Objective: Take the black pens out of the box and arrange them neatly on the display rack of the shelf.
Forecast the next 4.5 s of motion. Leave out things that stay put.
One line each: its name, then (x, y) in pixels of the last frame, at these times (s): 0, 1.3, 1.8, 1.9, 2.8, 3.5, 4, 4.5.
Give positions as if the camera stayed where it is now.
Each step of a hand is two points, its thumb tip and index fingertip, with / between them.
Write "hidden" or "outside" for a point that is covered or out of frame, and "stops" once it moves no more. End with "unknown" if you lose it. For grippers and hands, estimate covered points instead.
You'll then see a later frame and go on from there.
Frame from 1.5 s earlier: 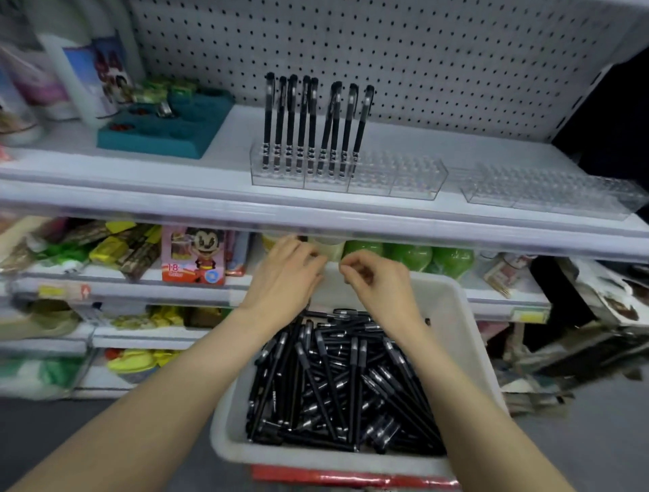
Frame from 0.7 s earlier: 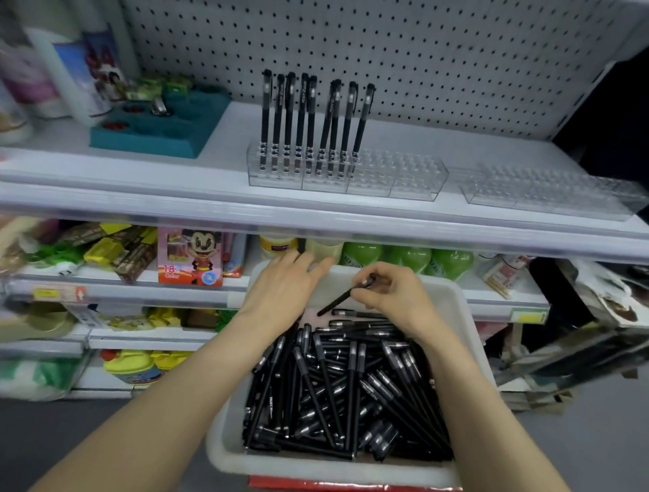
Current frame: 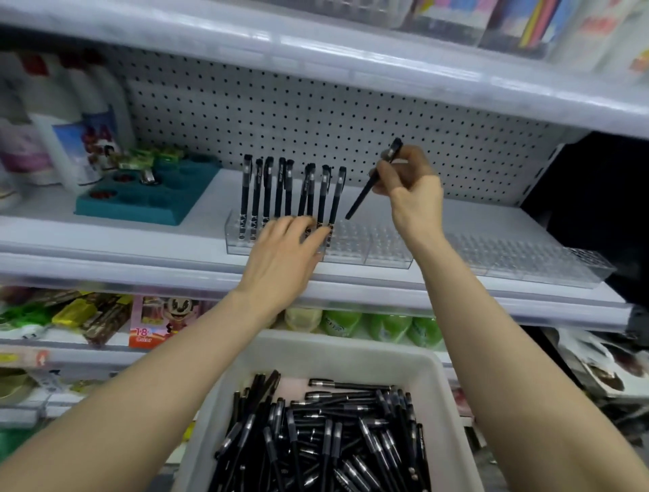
black pen: (373, 180) (345, 207) stops
black pen: hidden hidden hidden hidden (367, 272) (365, 192) (357, 208) (357, 210)
left hand: (314, 252)/(320, 223) (253, 359)/(272, 328) (248, 356)/(272, 319) (248, 354)/(272, 317) (271, 303)/(293, 278) (289, 257)/(303, 226) (287, 257)/(302, 225) (286, 343)/(300, 314)
right hand: (383, 165)/(385, 159) (287, 373)/(275, 367) (286, 420)/(281, 410) (302, 423)/(293, 414) (368, 298)/(362, 290) (358, 201)/(361, 202) (356, 213)/(358, 214) (332, 332)/(328, 331)

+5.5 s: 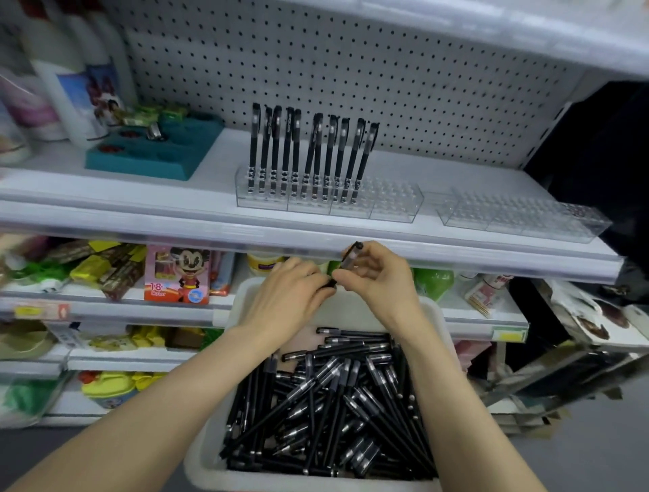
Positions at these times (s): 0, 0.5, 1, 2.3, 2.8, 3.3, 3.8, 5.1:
black pen: (341, 269) (411, 143) (374, 164) stops
black pen: hidden hidden hidden (347, 334) (348, 313) (362, 253) (407, 196) (387, 164)
left hand: (333, 290)/(326, 290) (318, 208)/(317, 175) (310, 210)/(313, 180) (292, 303)/(300, 278) (299, 297)/(311, 273) (341, 271)/(337, 274) (325, 220)/(332, 186) (305, 294)/(319, 270)
right hand: (332, 275)/(344, 262) (420, 137)/(415, 135) (377, 158)/(373, 159) (326, 356)/(323, 346) (328, 314)/(325, 308) (386, 242)/(398, 220) (411, 201)/(411, 196) (363, 264)/(360, 260)

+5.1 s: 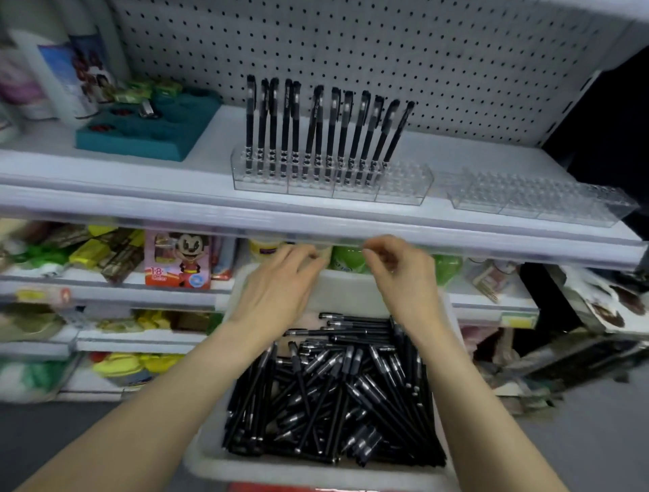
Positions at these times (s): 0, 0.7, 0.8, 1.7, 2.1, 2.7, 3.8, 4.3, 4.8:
black pen: hidden (353, 329) (352, 329) (457, 124) (425, 111) (402, 145) stops
black pen: hidden hidden hidden (361, 327) (361, 327) (361, 327) (356, 327) (454, 155) (431, 122)
left hand: (306, 282)/(321, 257) (306, 283)/(317, 262) (306, 282)/(317, 261) (328, 205)/(340, 164) (335, 199)/(338, 162) (333, 204)/(338, 164) (308, 281)/(323, 262) (352, 202)/(360, 164) (359, 195)/(359, 163)
right hand: (367, 251)/(364, 247) (346, 328)/(351, 329) (345, 332)/(349, 327) (461, 120)/(452, 130) (427, 105)/(422, 110) (402, 147)/(403, 142) (352, 328)/(350, 325) (460, 148)/(458, 148) (435, 118)/(436, 115)

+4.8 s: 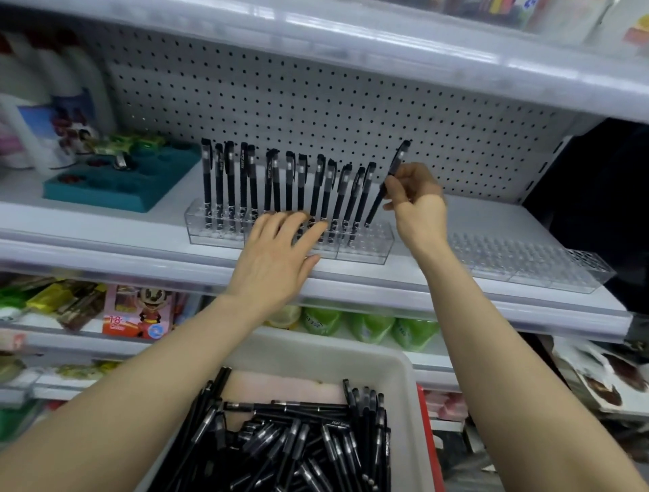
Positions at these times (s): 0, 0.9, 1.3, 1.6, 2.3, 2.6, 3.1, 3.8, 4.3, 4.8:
black pen: (386, 185) (374, 205) stops
black pen: hidden hidden (271, 413) (276, 404) (294, 379) (317, 336) (428, 195) (386, 207) stops
black pen: hidden hidden hidden hidden hidden hidden (266, 388) (266, 388) (266, 388) (282, 391)
left hand: (315, 253)/(316, 221) (274, 341)/(282, 317) (253, 347)/(277, 319) (253, 349)/(277, 319) (270, 346)/(282, 325) (294, 349)/(296, 341) (319, 251)/(325, 217) (311, 255)/(318, 222) (261, 334)/(272, 316) (250, 346)/(261, 321)
right hand: (392, 180)/(393, 177) (327, 304)/(325, 302) (306, 426)/(300, 417) (309, 414)/(305, 404) (308, 394)/(309, 390) (319, 337)/(325, 319) (434, 195)/(431, 192) (389, 205)/(388, 207) (317, 327)/(314, 327) (315, 398)/(307, 392)

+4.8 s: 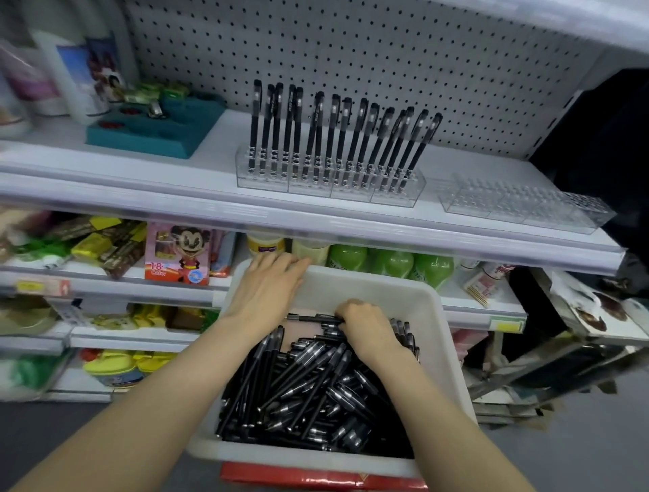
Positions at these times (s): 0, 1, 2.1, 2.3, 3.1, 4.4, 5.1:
black pen: (322, 320) (313, 107) (250, 129) stops
black pen: hidden hidden hidden hidden (333, 305) (268, 121) (261, 130)
left hand: (296, 280)/(304, 259) (228, 180)/(244, 151) (260, 214)/(277, 201) (291, 268)/(304, 251) (283, 281)/(302, 257) (236, 188)/(251, 156) (255, 212)/(271, 188)
right hand: (351, 326)/(343, 322) (321, 97)/(322, 94) (315, 221)/(309, 219) (322, 294)/(316, 294) (336, 309)/(331, 304) (268, 118)/(272, 131) (296, 169)/(294, 173)

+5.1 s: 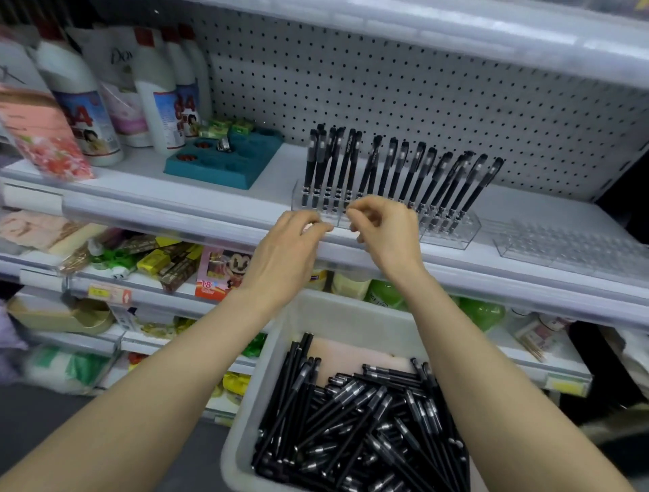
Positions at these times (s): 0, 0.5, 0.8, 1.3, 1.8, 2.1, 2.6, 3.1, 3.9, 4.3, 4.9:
black pen: hidden (391, 377) (393, 379) (401, 252) (366, 148) (341, 158) (334, 169) (333, 175) stops
black pen: hidden hidden hidden hidden hidden hidden hidden hidden (357, 372) (379, 353) (376, 254)
left hand: (308, 247)/(325, 225) (338, 320)/(351, 296) (327, 329)/(351, 295) (351, 285)/(360, 265) (302, 224)/(316, 191) (298, 225)/(315, 193) (299, 227)/(316, 193) (311, 261)/(328, 229) (333, 320)/(348, 296) (336, 317)/(349, 297) (363, 276)/(362, 273)
right hand: (351, 208)/(348, 212) (379, 375)/(377, 367) (382, 382)/(381, 375) (411, 236)/(409, 234) (380, 134)/(378, 128) (350, 145)/(350, 139) (336, 158)/(336, 160) (361, 225)/(357, 221) (365, 389)/(353, 359) (385, 360)/(377, 346) (380, 255)/(387, 248)

